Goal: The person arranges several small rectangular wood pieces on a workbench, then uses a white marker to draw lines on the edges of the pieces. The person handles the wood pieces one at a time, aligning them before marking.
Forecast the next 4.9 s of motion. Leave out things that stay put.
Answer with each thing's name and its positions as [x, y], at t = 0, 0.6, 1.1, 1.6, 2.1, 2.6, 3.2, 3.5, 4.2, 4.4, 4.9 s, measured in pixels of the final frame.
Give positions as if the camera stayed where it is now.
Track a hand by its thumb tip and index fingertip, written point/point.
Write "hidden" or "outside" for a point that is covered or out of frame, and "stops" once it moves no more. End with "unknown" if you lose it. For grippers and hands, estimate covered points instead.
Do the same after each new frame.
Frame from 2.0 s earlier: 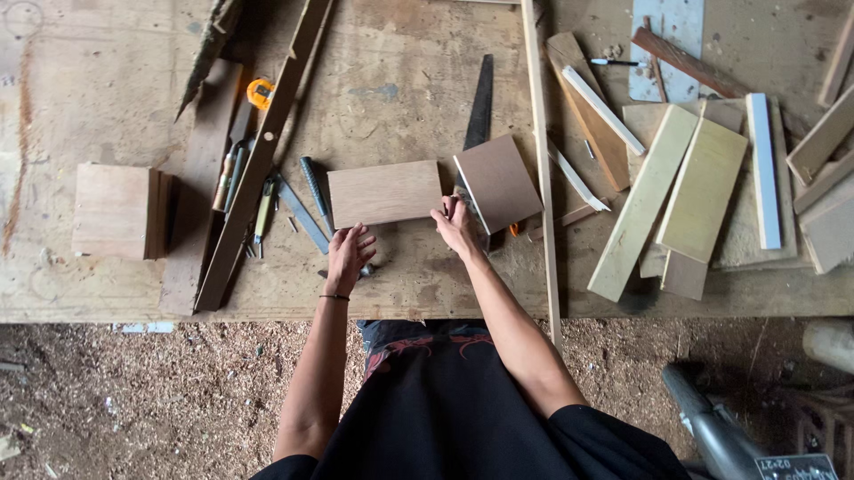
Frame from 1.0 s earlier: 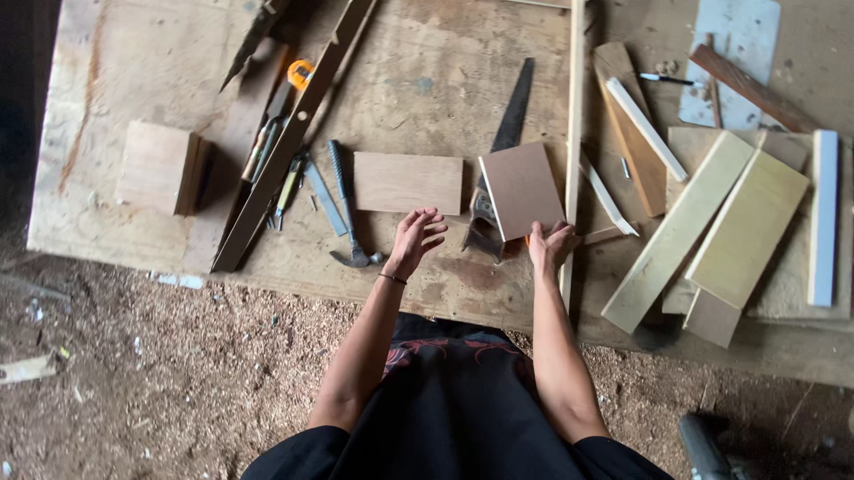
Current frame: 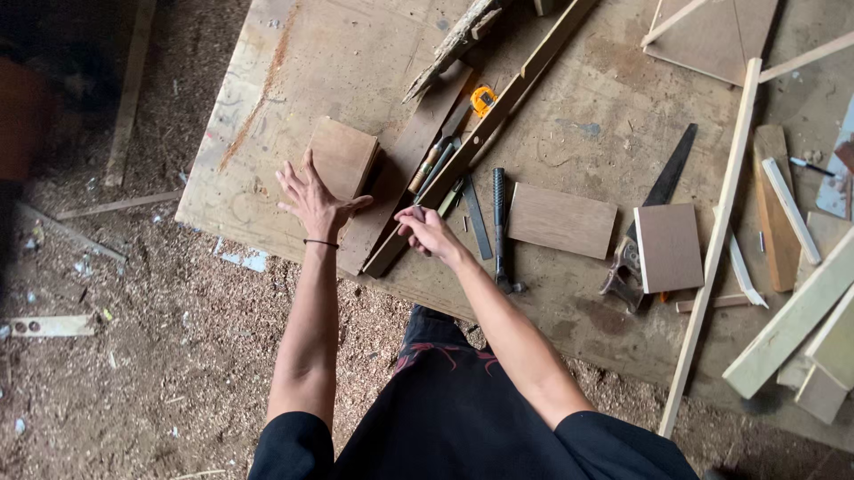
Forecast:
stack of small wood pieces: [342, 160] [346, 151] [509, 172] [583, 209] [569, 217] [563, 209] [564, 210] [562, 211] [550, 208] [544, 210] [551, 207]
claw hammer: [500, 229] [500, 229] [500, 229] [500, 229] [500, 229] [500, 229] [500, 229] [500, 229] [500, 229] [500, 216] [481, 216]
purple sandpaper roll: [415, 215] [479, 215] [615, 228] [651, 236] hidden hidden hidden hidden hidden hidden hidden
left hand: [367, 203]/[306, 152] [370, 188]/[313, 138] [496, 179]/[507, 187] [604, 254]/[564, 196] [566, 246]/[546, 236] [578, 247]/[572, 241] [550, 250]/[514, 204] [529, 233]/[522, 213] [515, 228]/[515, 206] [509, 240]/[491, 213] [487, 246]/[473, 223]
right hand: [402, 219]/[398, 221] [462, 215]/[460, 219] [560, 213]/[545, 209] [589, 236]/[597, 238] [601, 231]/[597, 195] [580, 204]/[570, 180] [608, 206]/[607, 215] [601, 211]/[606, 215] [588, 210]/[592, 217] [588, 212]/[591, 216] [579, 237]/[581, 237]

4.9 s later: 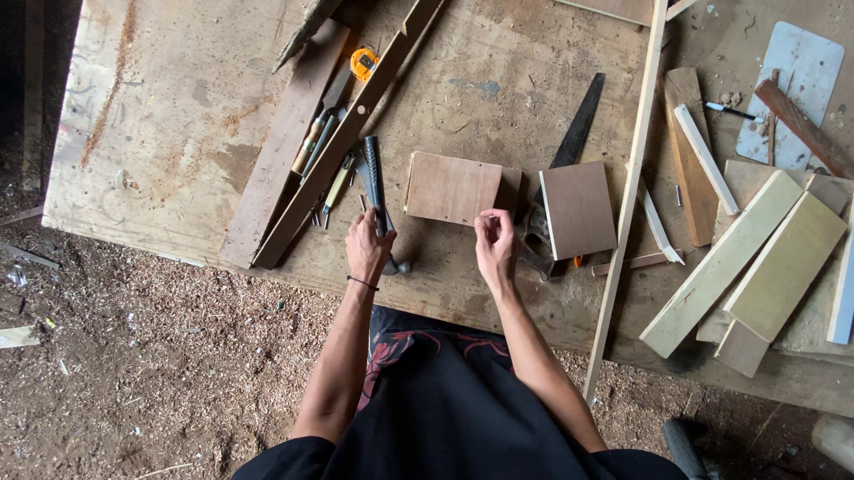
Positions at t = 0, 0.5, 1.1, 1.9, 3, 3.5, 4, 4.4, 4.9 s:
claw hammer: [378, 204] [317, 215] [281, 198] [274, 199] [278, 190] stops
purple sandpaper roll: hidden hidden hidden [361, 219] [376, 206] stops
black marker with white cap: [731, 112] [731, 112] [731, 112] [731, 112] [731, 112] [731, 112] [720, 121] [728, 120] [712, 137]
left hand: [392, 234]/[375, 210] [326, 248]/[310, 217] [281, 227]/[272, 203] [327, 220]/[321, 194] [572, 196]/[576, 178] [726, 147]/[731, 128] [733, 124]/[733, 114] [738, 124]/[756, 96] [703, 138]/[694, 129]
right hand: [479, 218]/[483, 218] [372, 249]/[371, 223] [356, 213]/[367, 192] [379, 224]/[380, 214] [597, 204]/[601, 197] [728, 151]/[740, 143] [732, 122]/[730, 125] [717, 141]/[719, 139] [730, 149]/[741, 131]

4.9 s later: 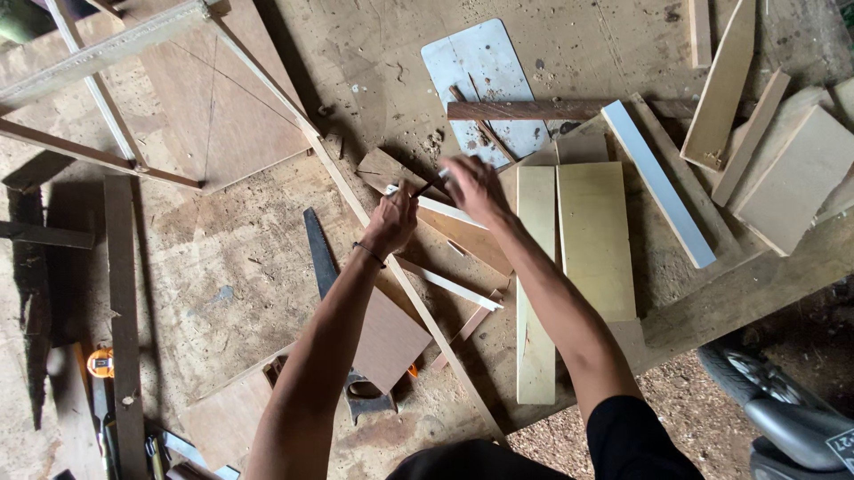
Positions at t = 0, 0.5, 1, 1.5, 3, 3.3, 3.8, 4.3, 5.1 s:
black marker with white cap: [427, 185] [418, 149] [416, 153] [480, 240] [293, 409] [207, 447] [205, 444] [257, 424] [303, 478]
long pale yellow plank: [536, 284] [536, 284] [536, 284] [536, 284] [317, 311] [320, 295] [304, 281] [306, 292] [306, 292]
dark reddish wooden stick: [536, 111] [538, 107] [509, 141] [489, 132] stops
left hand: [415, 198]/[410, 189] [420, 158]/[413, 167] [423, 177]/[409, 174] [490, 259]/[477, 258] [327, 413]/[323, 404] [233, 449]/[231, 446] [217, 459]/[225, 441] [270, 452]/[269, 430] outside
right hand: [453, 178]/[444, 162] [496, 131]/[493, 91] [450, 163]/[445, 140] [549, 229]/[560, 233] [360, 330]/[358, 310] [333, 299]/[339, 279] [322, 282]/[326, 262] [271, 417]/[285, 418] [304, 479]/[303, 479]

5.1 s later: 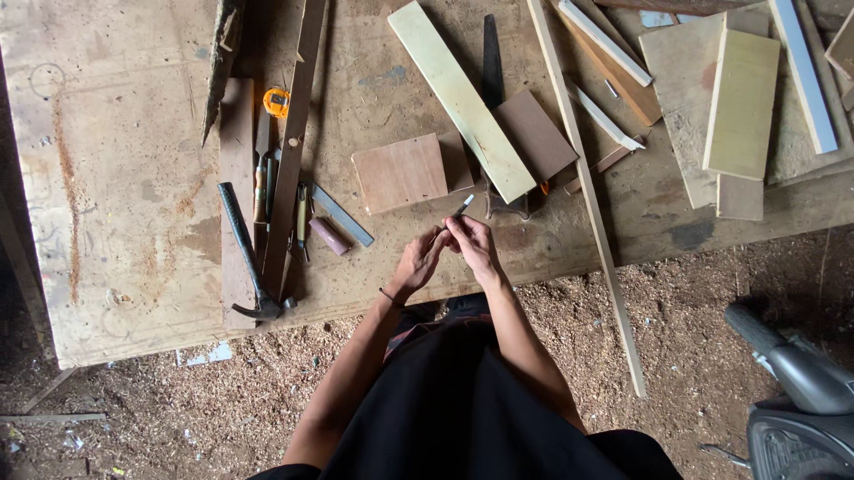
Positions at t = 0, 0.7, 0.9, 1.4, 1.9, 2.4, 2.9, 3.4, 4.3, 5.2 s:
dark brown rectangular board: [535, 136] [535, 136] [535, 136] [535, 136] [535, 136] [535, 136] [535, 136] [535, 136] [555, 135] [628, 85]
black marker with white cap: [456, 215] [499, 224] [501, 222] [500, 200] [493, 206] [478, 206] [493, 204] [558, 197] [586, 165] [712, 117]
left hand: [443, 236]/[442, 242] [482, 250]/[476, 226] [478, 246]/[477, 224] [422, 210]/[412, 167] [413, 204]/[405, 139] [411, 196]/[404, 136] [413, 196]/[405, 132] [417, 210]/[412, 140] [516, 183]/[488, 176] [508, 178]/[503, 164]
right hand: [451, 222]/[444, 227] [486, 231]/[484, 234] [492, 226]/[488, 225] [504, 193]/[497, 200] [495, 198]/[484, 206] [473, 204]/[464, 212] [492, 199]/[486, 209] [542, 205]/[551, 217] [565, 166]/[572, 177] [662, 121]/[684, 133]

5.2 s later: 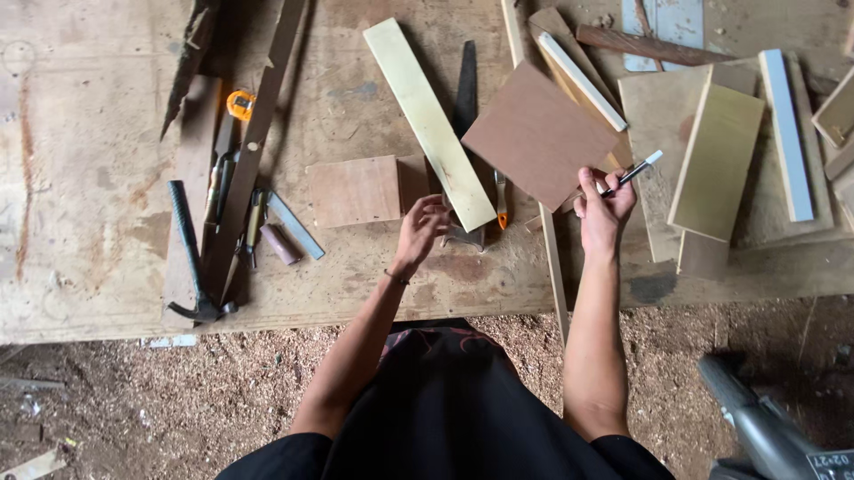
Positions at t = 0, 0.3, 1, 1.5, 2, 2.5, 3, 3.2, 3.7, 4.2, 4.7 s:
stack of small wood pieces: [355, 191] [355, 191] hidden hidden hidden [330, 175] [348, 187] [346, 199] stops
dark brown rectangular board: [539, 136] [411, 197] [333, 201] [326, 201] [333, 201] [325, 202] [346, 216] [347, 235] hidden hidden hidden
black marker with white cap: [631, 173] [493, 169] [412, 180] [411, 184] [406, 182] [410, 177] [427, 193] [428, 195] [426, 196] [429, 194] [404, 167]
left hand: [437, 212]/[438, 196] [355, 223]/[355, 208] [306, 242]/[290, 219] [297, 232]/[287, 216] [306, 218]/[305, 217] [289, 222]/[282, 213] [274, 211]/[294, 208] [270, 208]/[297, 213] [300, 203]/[304, 210] [305, 212]/[294, 206] [319, 240]/[310, 230]
right hand: [584, 172]/[605, 187] [462, 191]/[489, 191] [386, 192]/[405, 201] [386, 194]/[403, 204] [378, 195]/[397, 196] [379, 205]/[402, 201] [398, 213]/[408, 207] [405, 224]/[416, 220] [416, 229]/[416, 215] [414, 205]/[422, 212] [375, 193]/[401, 184]

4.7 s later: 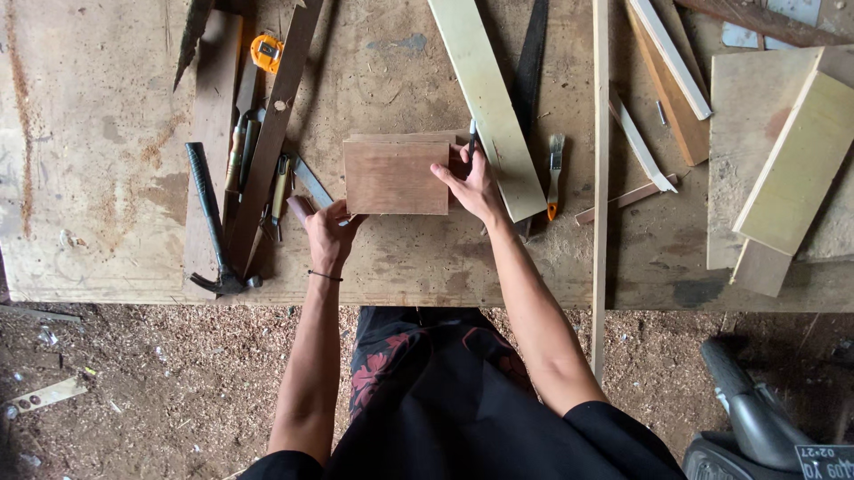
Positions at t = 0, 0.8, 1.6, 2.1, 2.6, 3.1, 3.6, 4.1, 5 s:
black marker with white cap: [471, 143] [468, 147] [487, 184] [508, 203] [493, 213] [481, 213] [480, 203] [489, 200] [328, 156]
left hand: [364, 215]/[353, 202] [353, 214]/[352, 206] [359, 214]/[356, 193] [484, 228]/[481, 225] [477, 237]/[469, 229] [464, 243]/[454, 219] [469, 227]/[457, 208] [471, 222]/[466, 217] [371, 173]/[340, 176]
right hand: [435, 170]/[464, 161] [435, 174]/[461, 166] [494, 172]/[484, 192] [487, 213]/[478, 218] [477, 222]/[471, 224] [459, 227]/[455, 229] [458, 216]/[453, 223] [484, 200]/[473, 207] [442, 195]/[459, 174]

